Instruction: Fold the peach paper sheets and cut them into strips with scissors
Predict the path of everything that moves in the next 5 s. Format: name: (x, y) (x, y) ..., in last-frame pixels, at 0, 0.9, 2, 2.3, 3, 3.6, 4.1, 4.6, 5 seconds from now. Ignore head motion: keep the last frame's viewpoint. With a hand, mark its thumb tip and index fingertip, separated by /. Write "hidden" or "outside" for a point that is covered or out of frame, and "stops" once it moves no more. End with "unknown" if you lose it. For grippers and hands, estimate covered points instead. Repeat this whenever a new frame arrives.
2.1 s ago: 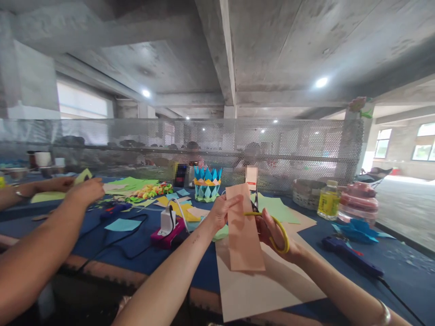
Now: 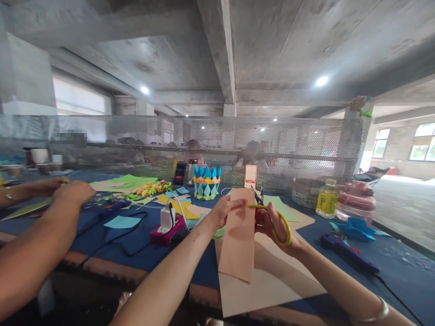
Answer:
scissors with yellow and red handles: (268, 216) (266, 214) (294, 199) (284, 206) (274, 220) (271, 211) (273, 209) (269, 211) (258, 223)
peach paper piece: (239, 235) (242, 220) (273, 193) (261, 204) (260, 211) (247, 204) (250, 200) (227, 187) (220, 184)
peach paper piece: hidden hidden (250, 235) (274, 267) stops
left hand: (249, 201)/(249, 202) (239, 192)/(240, 194) (244, 216)/(242, 216) (245, 208)/(241, 206) (251, 204)/(250, 204) (240, 195)/(239, 197) (245, 198)/(239, 198) (232, 189)/(230, 190) (222, 187)/(222, 186)
right hand: (268, 199)/(254, 219) (250, 218)/(259, 218) (281, 197)/(289, 199) (269, 205)/(277, 205) (258, 213)/(254, 217) (258, 211)/(260, 211) (261, 210)/(265, 211) (263, 200)/(260, 216) (259, 212)/(255, 238)

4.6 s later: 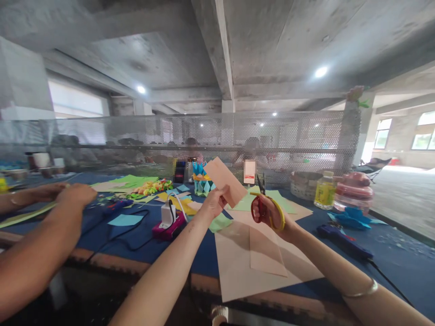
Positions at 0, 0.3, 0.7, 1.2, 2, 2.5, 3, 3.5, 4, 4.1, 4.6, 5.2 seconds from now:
scissors with yellow and red handles: (265, 203) (255, 214) (255, 214) (254, 217) (253, 218) (252, 218) (252, 218) (253, 217) (255, 214) (255, 214) stops
left hand: (230, 184)/(229, 185) (220, 182)/(220, 181) (221, 182)/(220, 180) (220, 183)/(220, 180) (221, 182)/(223, 180) (221, 182)/(219, 182) (217, 184)/(217, 180) (220, 184)/(219, 180) (227, 182)/(225, 181) (230, 183)/(227, 178) (238, 191)/(229, 174) (240, 193)/(231, 175)
right hand: (260, 193)/(257, 208) (256, 204)/(252, 228) (254, 203)/(251, 227) (253, 204)/(253, 232) (253, 205)/(251, 233) (253, 206)/(252, 233) (254, 205)/(253, 236) (255, 204)/(254, 236) (258, 201)/(254, 232) (258, 201)/(254, 232) (261, 199)/(250, 228) (264, 196)/(249, 223)

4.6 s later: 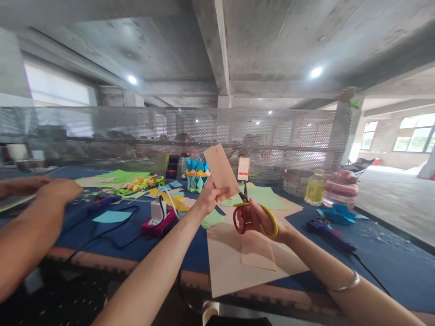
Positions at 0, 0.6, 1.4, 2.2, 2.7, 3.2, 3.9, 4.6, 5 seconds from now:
peach paper piece: (222, 172) (224, 172) (225, 172) (232, 175) (234, 178) (234, 176) (222, 182) (222, 182) (217, 178)
left hand: (231, 187)/(223, 170) (234, 189)/(225, 171) (234, 190)/(226, 171) (238, 196)/(233, 179) (239, 198)/(236, 180) (242, 198)/(238, 183) (230, 185)/(228, 182) (228, 183)/(228, 183) (223, 179)/(220, 176)
right hand: (254, 195)/(242, 224) (257, 193)/(241, 219) (258, 194)/(242, 220) (259, 191)/(244, 217) (261, 190)/(246, 217) (244, 206)/(245, 218) (245, 205)/(244, 230) (249, 198)/(246, 227) (241, 207)/(248, 226)

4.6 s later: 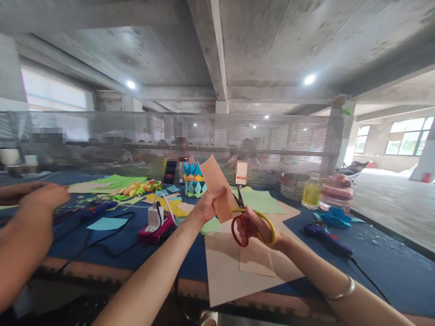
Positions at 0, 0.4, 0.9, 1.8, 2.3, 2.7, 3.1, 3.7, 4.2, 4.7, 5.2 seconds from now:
scissors with yellow and red handles: (245, 216) (246, 215) (256, 203) (259, 201) (246, 213) stops
peach paper piece: (220, 187) (215, 183) (215, 194) (228, 189) (210, 181) (212, 181) stops
left hand: (226, 188)/(226, 187) (221, 184)/(217, 181) (221, 188)/(218, 185) (237, 200)/(234, 195) (214, 185)/(212, 181) (216, 185)/(215, 182) (215, 185)/(216, 182) (215, 185)/(216, 182) (216, 185)/(216, 181) (216, 186)/(216, 182) (222, 188)/(221, 184)
right hand: (247, 203)/(244, 233) (239, 212)/(246, 232) (251, 196)/(247, 209) (250, 198)/(253, 205) (250, 201)/(241, 228) stops

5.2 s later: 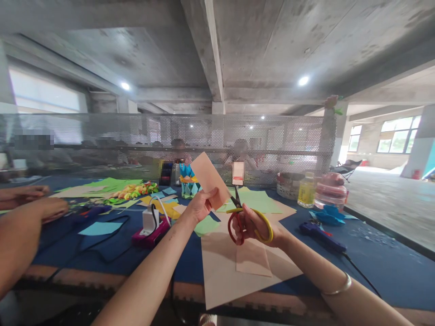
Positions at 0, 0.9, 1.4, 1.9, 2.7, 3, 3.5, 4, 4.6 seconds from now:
peach paper piece: (210, 181) (214, 181) (218, 183) (222, 186) (219, 195) (221, 197) (222, 198) stops
left hand: (217, 188)/(217, 185) (225, 193)/(222, 190) (227, 196)/(226, 194) (231, 202)/(231, 197) (220, 187)/(218, 185) (224, 190)/(222, 186) (224, 190)/(222, 186) stops
right hand: (245, 201)/(238, 230) (246, 201)/(238, 230) (250, 199)/(240, 229) (247, 201)/(240, 224) (236, 212)/(238, 236) (240, 207)/(232, 231) (242, 206)/(230, 229) stops

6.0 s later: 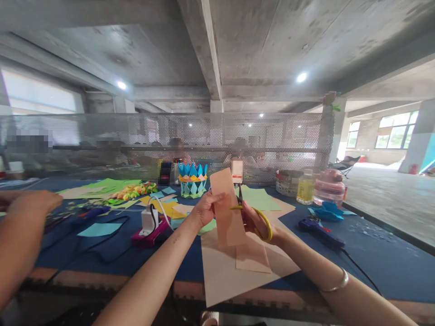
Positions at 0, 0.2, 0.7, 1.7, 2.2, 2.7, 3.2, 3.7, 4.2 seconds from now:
right hand: (243, 200)/(230, 216) (242, 203)/(229, 220) (241, 203)/(228, 219) (238, 208)/(241, 225) (240, 206)/(243, 237) (239, 205)/(244, 237) (239, 205)/(244, 235) (238, 206)/(242, 230) (236, 207)/(245, 234)

